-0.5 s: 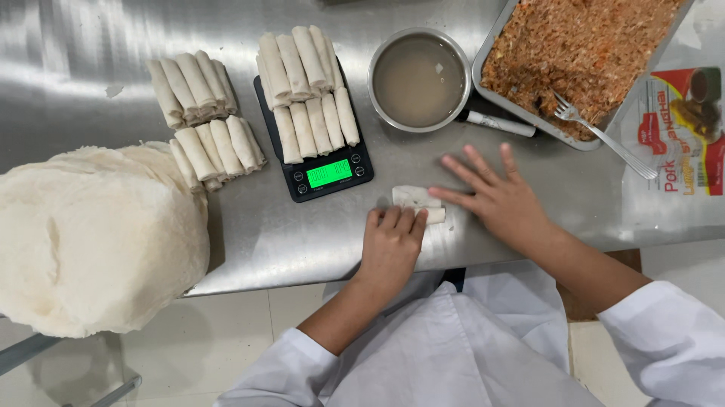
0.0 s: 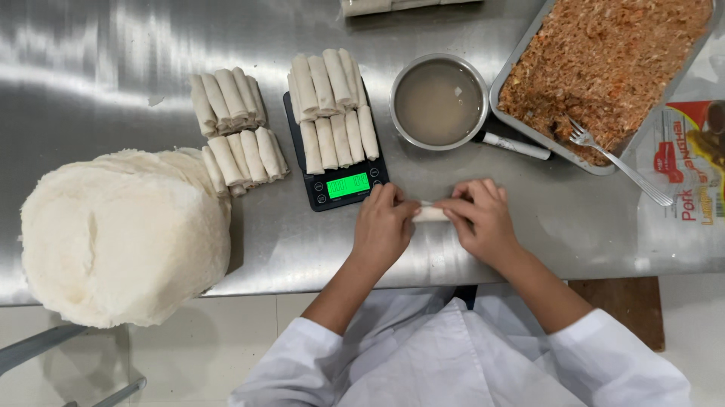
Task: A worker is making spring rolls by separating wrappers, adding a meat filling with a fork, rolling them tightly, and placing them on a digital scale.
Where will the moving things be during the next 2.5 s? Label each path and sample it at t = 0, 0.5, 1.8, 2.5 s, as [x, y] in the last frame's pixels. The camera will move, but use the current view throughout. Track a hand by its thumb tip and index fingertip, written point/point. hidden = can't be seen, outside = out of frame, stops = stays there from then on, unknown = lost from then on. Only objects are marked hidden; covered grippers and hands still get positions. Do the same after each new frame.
spring roll: [428, 213] [429, 213] [315, 133] [316, 142]
thin spring roll wrapper: [119, 243] [119, 243] [119, 243] [196, 233]
left hand: [417, 213]/[416, 212] [416, 222]/[420, 210] [332, 137]/[300, 122] [215, 237]/[195, 226]
right hand: [443, 210]/[439, 208] [444, 220]/[432, 208] [438, 234]/[437, 218] [439, 247]/[428, 233]

